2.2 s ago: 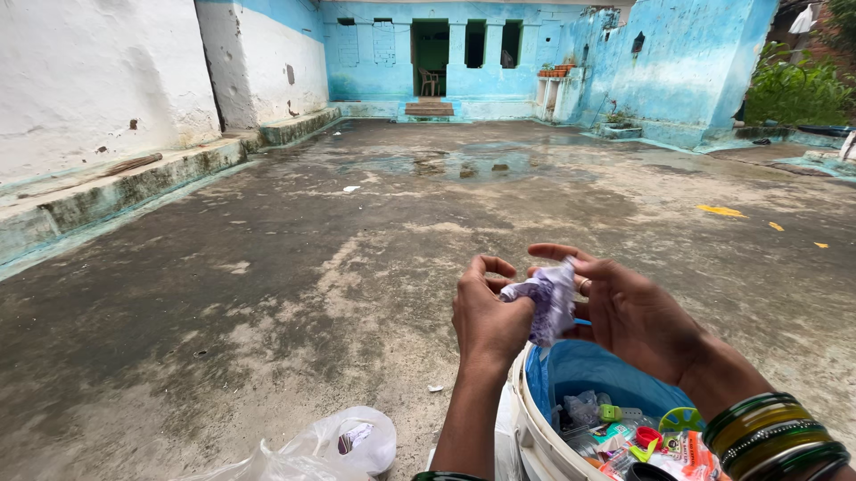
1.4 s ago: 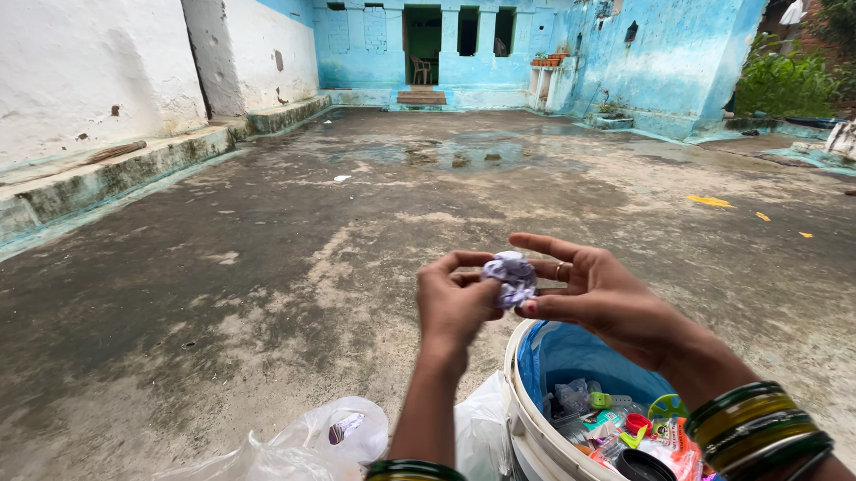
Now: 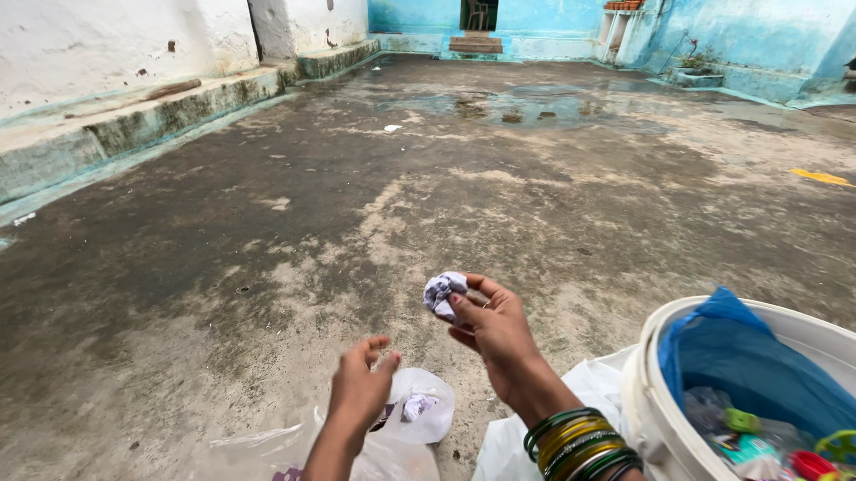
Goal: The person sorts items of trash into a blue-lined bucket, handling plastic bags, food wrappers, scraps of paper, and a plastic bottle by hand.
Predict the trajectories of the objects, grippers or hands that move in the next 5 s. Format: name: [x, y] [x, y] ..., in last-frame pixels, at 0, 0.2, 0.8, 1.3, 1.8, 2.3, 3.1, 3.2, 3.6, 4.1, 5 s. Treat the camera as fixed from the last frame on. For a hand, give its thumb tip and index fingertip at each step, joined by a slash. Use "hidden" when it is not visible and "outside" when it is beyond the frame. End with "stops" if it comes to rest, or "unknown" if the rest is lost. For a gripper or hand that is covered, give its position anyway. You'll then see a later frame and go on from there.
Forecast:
crumpled white paper ball: [444, 294] [400, 329] [496, 394] [444, 357] [493, 354] [474, 386] [475, 408] stops
small translucent plastic bag: [417, 406] [403, 396] [450, 403] [445, 398] [454, 385] [485, 366] [466, 399] [472, 406] stops
left hand: [395, 358]/[383, 344] [382, 417]/[382, 411] [405, 384]/[423, 356] [431, 353]/[451, 346] [434, 391]/[418, 396] [440, 373]/[444, 336] [452, 359]/[429, 326] [476, 343]/[454, 313] [661, 334]/[636, 307] [826, 399]/[769, 359] [840, 343]/[738, 289]
right hand: [453, 298]/[445, 284] [409, 331]/[401, 325] [495, 400]/[500, 382] [441, 362]/[446, 346] [499, 365]/[501, 357] [482, 392]/[483, 377] [465, 366]/[465, 353] [483, 355]/[475, 335] [654, 343]/[629, 316] [828, 456]/[829, 421] outside

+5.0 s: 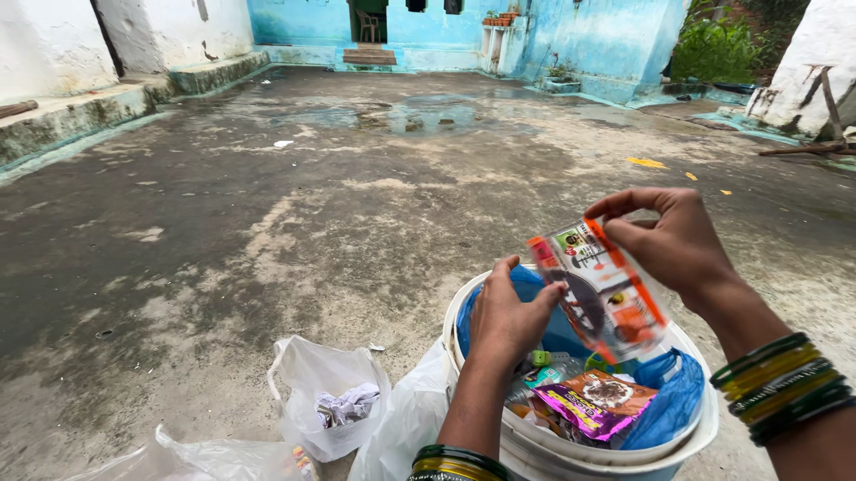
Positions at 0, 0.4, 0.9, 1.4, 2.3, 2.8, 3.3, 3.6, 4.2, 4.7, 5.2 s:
orange food wrapper: [599, 290] [544, 269] [556, 258] [475, 254] [375, 288] [315, 289] [178, 365] outside outside outside outside
purple food wrapper: [595, 404] [595, 404] [595, 404] [595, 404] [595, 404] [595, 404] [595, 404] [595, 404] [595, 404] [595, 404] [566, 414]
left hand: [562, 290]/[510, 261] [536, 261]/[533, 236] [496, 223]/[520, 248] [453, 267]/[443, 227] [361, 258]/[351, 259] [292, 291]/[281, 264] [124, 381]/[113, 350] outside/[73, 476] [193, 430]/[183, 419] [407, 297]/[397, 289] [571, 334]/[550, 318]
right hand: [609, 228]/[591, 216] [565, 224]/[574, 182] [563, 228]/[552, 233] [490, 246]/[485, 226] [405, 280]/[377, 270] [328, 279]/[320, 256] [166, 372]/[121, 360] outside [177, 446]/[174, 410] [407, 318]/[390, 291] [582, 445]/[546, 396]

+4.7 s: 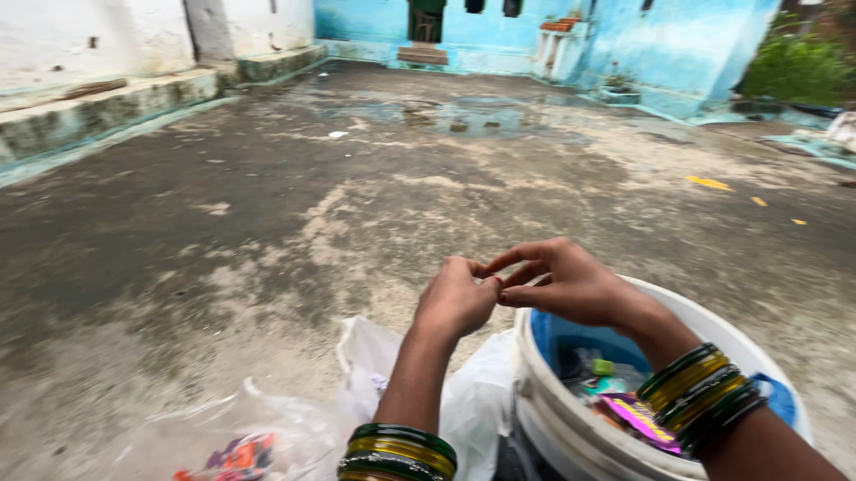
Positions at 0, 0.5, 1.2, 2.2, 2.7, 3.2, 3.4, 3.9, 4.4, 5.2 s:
purple food wrapper: [639, 420] [636, 411] [629, 277] [617, 271] [612, 235] [598, 251] [581, 248] [467, 269] [390, 308] [166, 478]
clear plastic bag with purple print: [234, 441] [234, 441] [234, 441] [234, 441] [234, 441] [234, 441] [234, 441] [234, 441] [234, 441] [196, 475]
left hand: [496, 279]/[482, 271] [656, 332]/[631, 315] [589, 275]/[592, 246] [588, 265]/[583, 259] [590, 234]/[579, 225] [564, 239]/[571, 231] [543, 246]/[552, 242] [445, 283]/[453, 269] [377, 326]/[361, 315] outside
right hand: [502, 297]/[484, 271] [649, 443]/[609, 393] [642, 230]/[626, 226] [632, 242]/[614, 245] [617, 233]/[607, 201] [602, 245]/[593, 232] [588, 239]/[578, 237] [482, 265]/[490, 233] [412, 297]/[404, 295] [203, 469]/[169, 476]

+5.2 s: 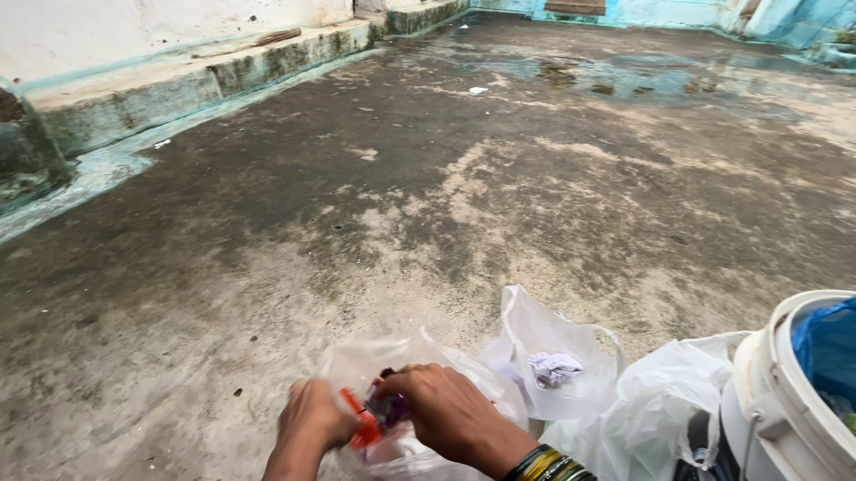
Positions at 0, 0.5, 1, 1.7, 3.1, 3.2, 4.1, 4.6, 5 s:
orange food wrapper: [358, 421] [503, 437] [479, 400] [495, 439] [553, 415] [553, 415] hidden hidden hidden
clear plastic bag with purple print: [401, 408] [478, 428] [504, 410] [486, 399] [486, 359] stops
left hand: [360, 428]/[333, 407] [465, 443]/[499, 412] [469, 382]/[483, 362] [465, 383]/[479, 357] outside outside outside outside outside
right hand: [406, 404]/[379, 401] [470, 472]/[450, 468] [480, 392]/[485, 391] [484, 467]/[463, 429] outside outside outside outside outside

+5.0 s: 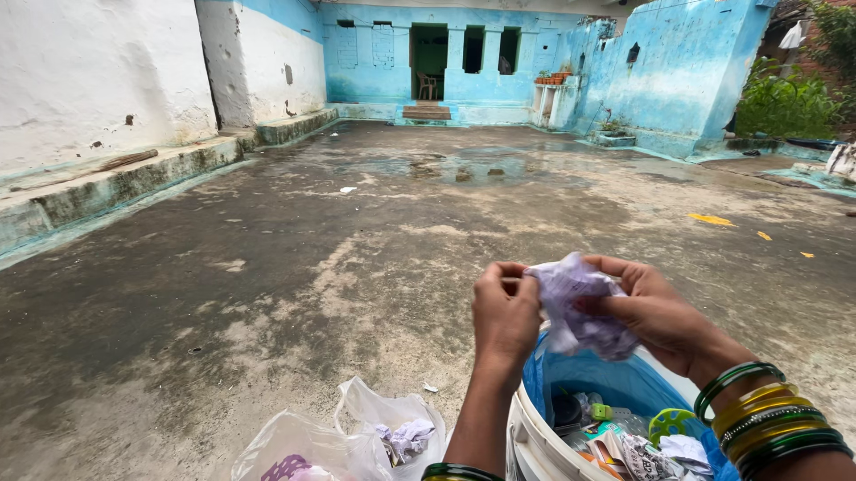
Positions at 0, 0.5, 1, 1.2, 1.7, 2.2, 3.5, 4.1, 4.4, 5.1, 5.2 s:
crumpled lined white paper: [580, 306] [566, 305] [547, 279] [563, 283] [549, 278] [557, 281] [400, 445] stops
small clear bottle with green cap: [601, 410] [601, 410] [601, 410] [601, 410] [601, 410] [601, 410] [601, 410] [601, 410] [601, 410] [595, 369] [587, 345]
left hand: [541, 282]/[538, 278] [484, 263]/[491, 251] [550, 292]/[527, 272] [547, 299]/[539, 284] [541, 287]/[523, 265] [556, 297]/[542, 253] [400, 385]/[391, 392] [533, 328]/[526, 317] [603, 364]/[584, 346] [584, 354]/[565, 338] [568, 345]/[551, 328]
right hand: [580, 298]/[561, 279] [597, 323]/[580, 316] [576, 309]/[543, 258] [577, 291]/[554, 262] [581, 273]/[574, 241] [566, 277]/[552, 263] [387, 416]/[397, 394] [526, 339]/[508, 322] [599, 397]/[600, 377] [615, 374]/[614, 365] [612, 347]/[608, 336]

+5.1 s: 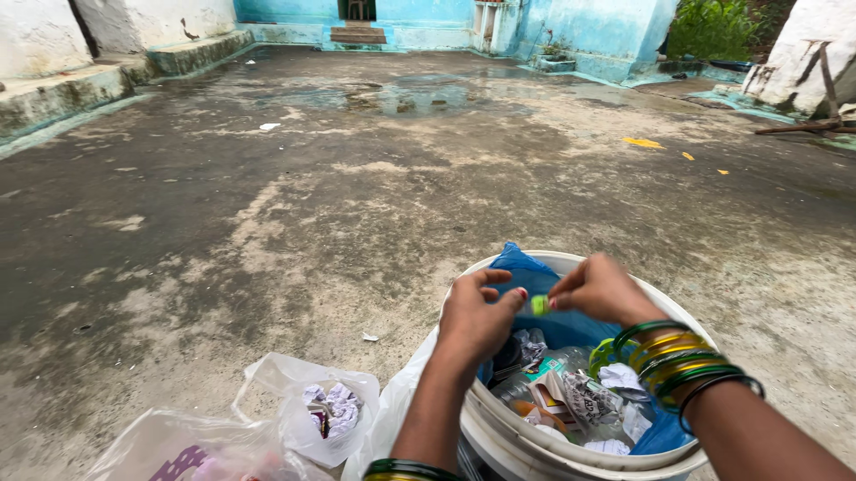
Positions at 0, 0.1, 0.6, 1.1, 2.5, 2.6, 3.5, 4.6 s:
small clear bottle with green cap: [535, 306] [526, 285] [408, 288] [420, 286] [378, 373] hidden hidden hidden
white plastic bag: [388, 421] [388, 421] [388, 421] [388, 421] [368, 420] [368, 428] [392, 438] [384, 420]
left hand: [524, 296]/[503, 279] [505, 288]/[487, 268] [415, 293]/[415, 285] [400, 350]/[411, 341] [363, 389]/[358, 328] [367, 395]/[357, 327] [364, 441]/[362, 448] [358, 448]/[324, 367]
right hand: [556, 309]/[554, 299] [553, 283]/[549, 270] [413, 273]/[404, 255] [422, 270]/[421, 264] [397, 367]/[388, 361] [399, 390]/[394, 381] [428, 432]/[405, 434] outside

